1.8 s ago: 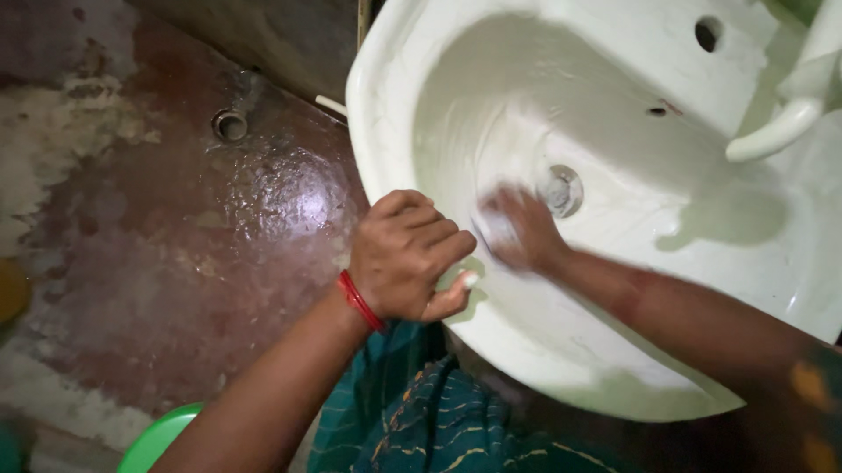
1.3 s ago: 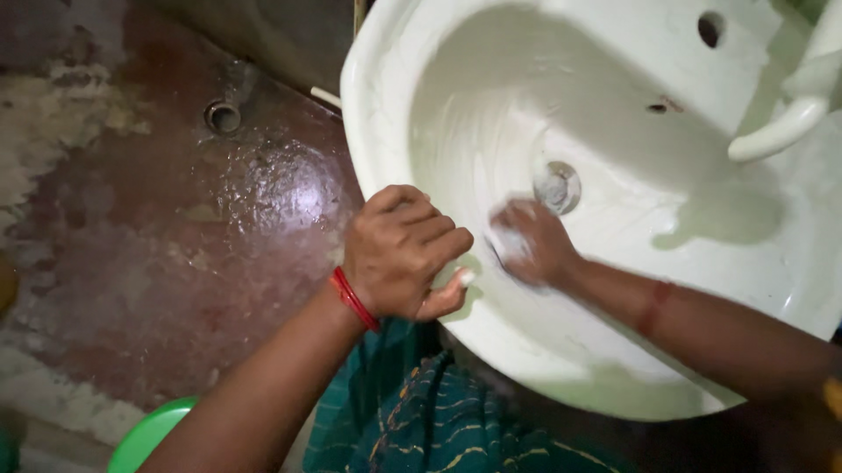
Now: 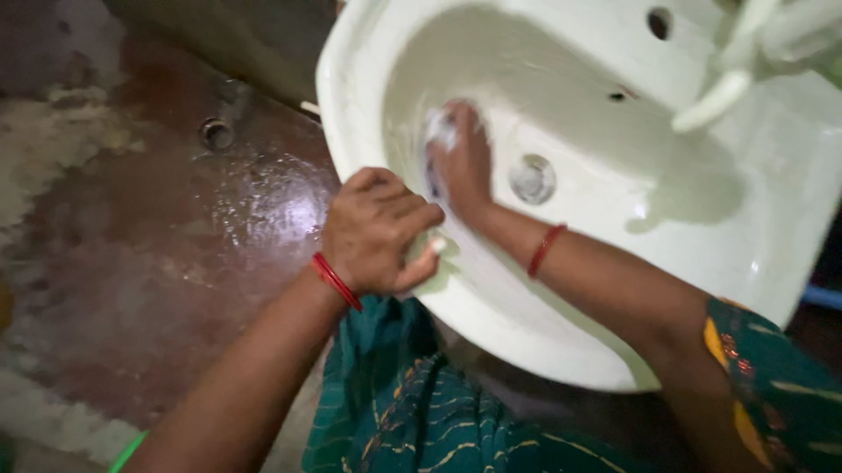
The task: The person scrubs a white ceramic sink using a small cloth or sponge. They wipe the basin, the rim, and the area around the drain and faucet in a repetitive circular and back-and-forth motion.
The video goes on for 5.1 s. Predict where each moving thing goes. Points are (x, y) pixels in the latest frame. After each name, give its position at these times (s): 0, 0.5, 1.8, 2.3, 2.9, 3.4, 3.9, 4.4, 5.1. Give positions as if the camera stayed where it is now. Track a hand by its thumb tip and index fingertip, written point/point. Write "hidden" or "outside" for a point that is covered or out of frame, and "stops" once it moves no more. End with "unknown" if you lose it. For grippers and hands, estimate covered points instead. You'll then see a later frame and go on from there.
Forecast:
small dark soapy scrub pad: (443, 142) (588, 269) (565, 248) (605, 194) (570, 236) (519, 236) (602, 255) (622, 259) (566, 242)
left hand: (442, 241)/(433, 217) (449, 219)/(442, 206) (446, 198)/(442, 199) (439, 204)/(436, 201) (441, 202)/(441, 196) (439, 198)/(436, 198) (437, 193)/(434, 193) (436, 189)/(435, 189) (462, 213)/(453, 204)
right hand: (432, 151)/(436, 115) (566, 275)/(565, 239) (561, 249)/(549, 230) (594, 203)/(577, 186) (560, 228)/(551, 217) (528, 237)/(519, 220) (616, 266)/(583, 220) (627, 263)/(609, 224) (595, 252)/(587, 255)

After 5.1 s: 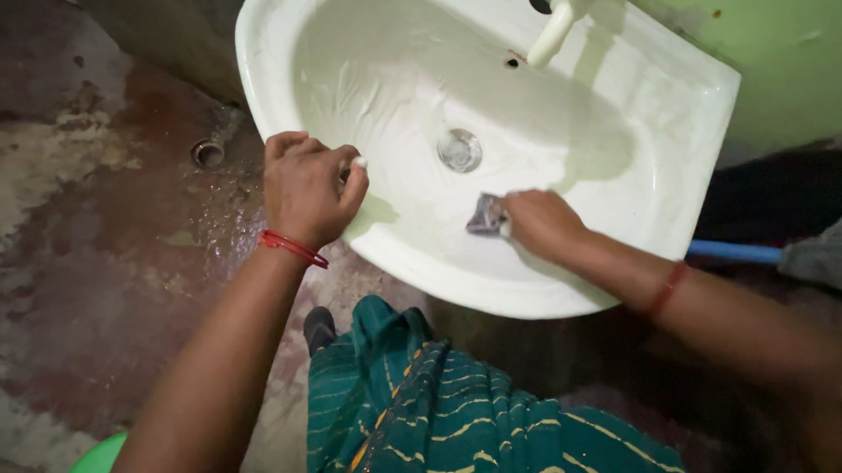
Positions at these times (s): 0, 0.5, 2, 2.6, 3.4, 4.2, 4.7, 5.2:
small dark soapy scrub pad: (491, 215) (486, 209) (513, 222) (454, 206) (420, 193) (459, 231) (455, 230) (406, 69)
left hand: (359, 166)/(356, 162) (359, 171)/(356, 169) (363, 168)/(363, 161) (359, 168)/(362, 169) (362, 171)/(362, 166) (359, 177)/(363, 172) (360, 181)/(360, 181) (329, 154)/(331, 151)
right hand: (515, 221)/(512, 227) (501, 224)/(485, 207) (530, 224)/(503, 220) (466, 206)/(466, 207) (437, 192)/(424, 184) (472, 233)/(454, 215) (468, 239)/(441, 215) (402, 99)/(410, 49)

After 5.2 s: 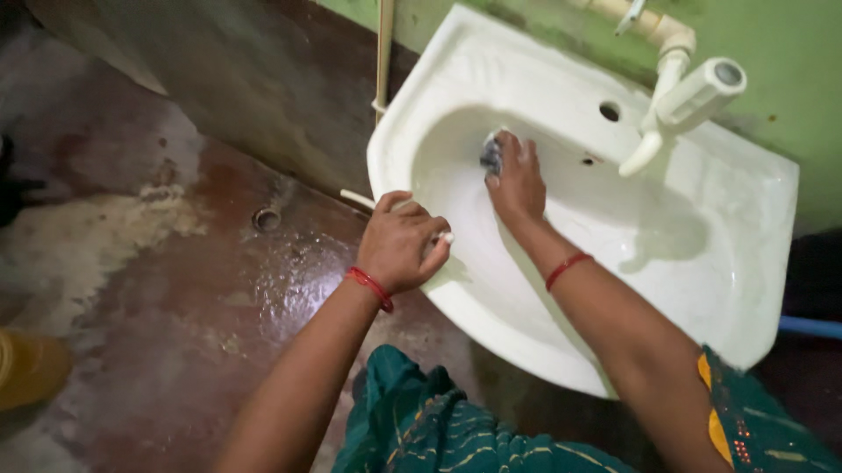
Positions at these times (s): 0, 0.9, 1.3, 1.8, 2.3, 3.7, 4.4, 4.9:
small dark soapy scrub pad: (495, 152) (432, 117) (452, 100) (482, 98) (627, 149) (460, 65) (480, 107) (488, 110)
left hand: (446, 240)/(444, 234) (448, 237)/(446, 236) (446, 236)/(444, 234) (443, 243)/(442, 237) (439, 241)/(439, 236) (429, 239)/(427, 234) stops
right hand: (488, 177)/(501, 136) (419, 132)/(432, 88) (440, 117)/(454, 76) (466, 112)/(484, 80) (601, 156)/(627, 136) (446, 82)/(467, 54) (479, 135)/(465, 95) (492, 140)/(478, 100)

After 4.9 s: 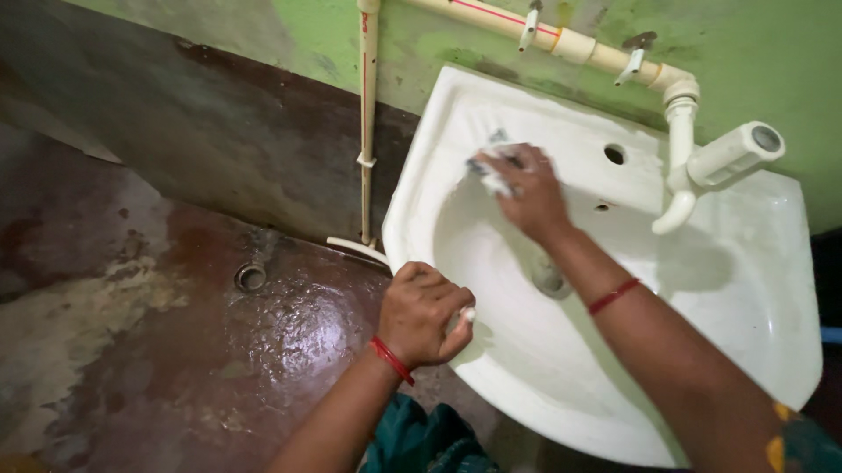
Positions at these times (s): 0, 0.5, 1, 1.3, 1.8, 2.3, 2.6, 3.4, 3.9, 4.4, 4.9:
small dark soapy scrub pad: (495, 163) (513, 161) (512, 160) (482, 111) (506, 119) (510, 118) (483, 173) (452, 150) (415, 146) (410, 154) (485, 100)
right hand: (502, 191)/(484, 155) (514, 195)/(499, 156) (514, 197)/(503, 153) (467, 136)/(466, 97) (490, 146)/(489, 108) (493, 143)/(491, 106) (487, 205)/(470, 161) (447, 182)/(433, 141) (426, 188)/(400, 144) (418, 193)/(393, 162) (480, 121)/(469, 89)

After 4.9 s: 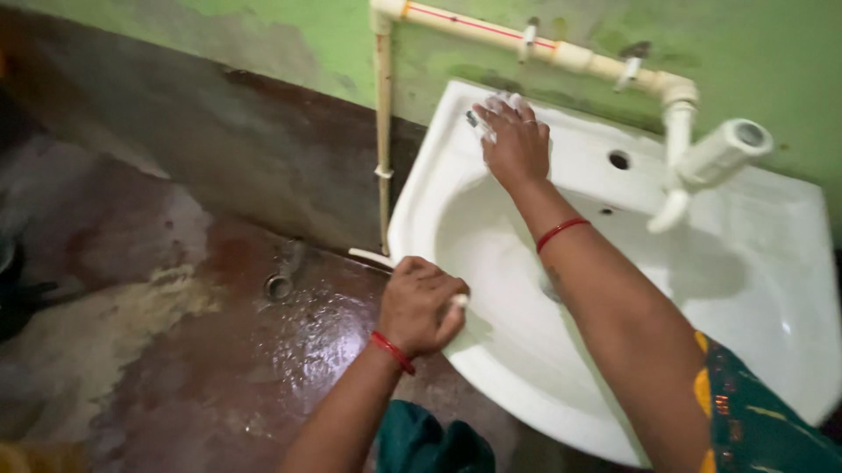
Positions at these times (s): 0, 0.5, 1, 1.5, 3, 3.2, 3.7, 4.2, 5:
small dark soapy scrub pad: (492, 117) (729, 214) (618, 167) (708, 237) (676, 187) (659, 169) (741, 359) (620, 391) (716, 294)
left hand: (459, 302)/(460, 294) (459, 300)/(458, 297) (463, 307)/(456, 303) (485, 332)/(474, 325) (500, 342)/(488, 337) (500, 341)/(488, 334) (502, 338)/(490, 331) (499, 334)/(488, 329) (498, 332)/(488, 325)
right hand: (487, 137)/(477, 107) (691, 214)/(707, 196) (619, 187)/(622, 154) (703, 260)/(699, 221) (671, 205)/(667, 165) (659, 199)/(647, 160) (749, 390)/(721, 354) (634, 418)/(612, 390) (716, 327)/(694, 308)

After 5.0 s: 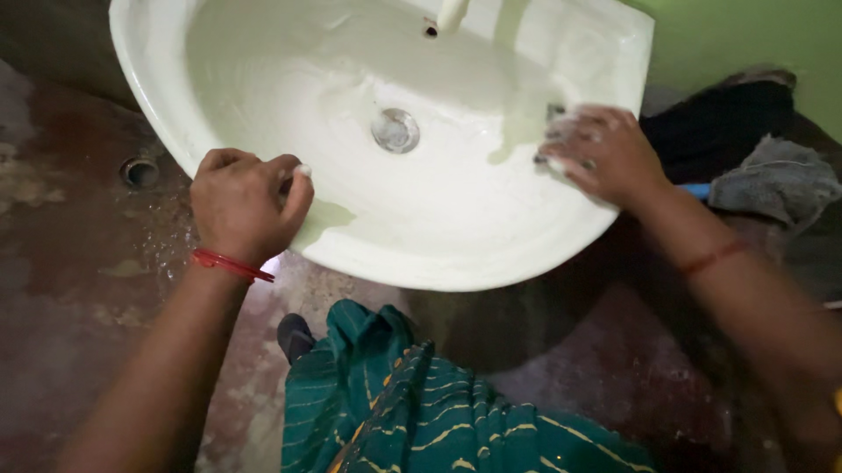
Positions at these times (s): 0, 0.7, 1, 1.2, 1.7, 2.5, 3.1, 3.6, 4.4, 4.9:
small dark soapy scrub pad: (563, 138) (569, 121) (592, 102) (592, 87) (598, 60) (590, 86) (410, 223) (340, 208) (489, 95) (434, 56)
right hand: (560, 173)/(543, 156) (565, 165)/(544, 132) (598, 132)/(577, 103) (594, 102)/(580, 68) (600, 76)/(589, 49) (590, 117)/(577, 81) (428, 244)/(394, 211) (355, 226)/(342, 193) (493, 117)/(488, 115) (445, 86)/(437, 89)

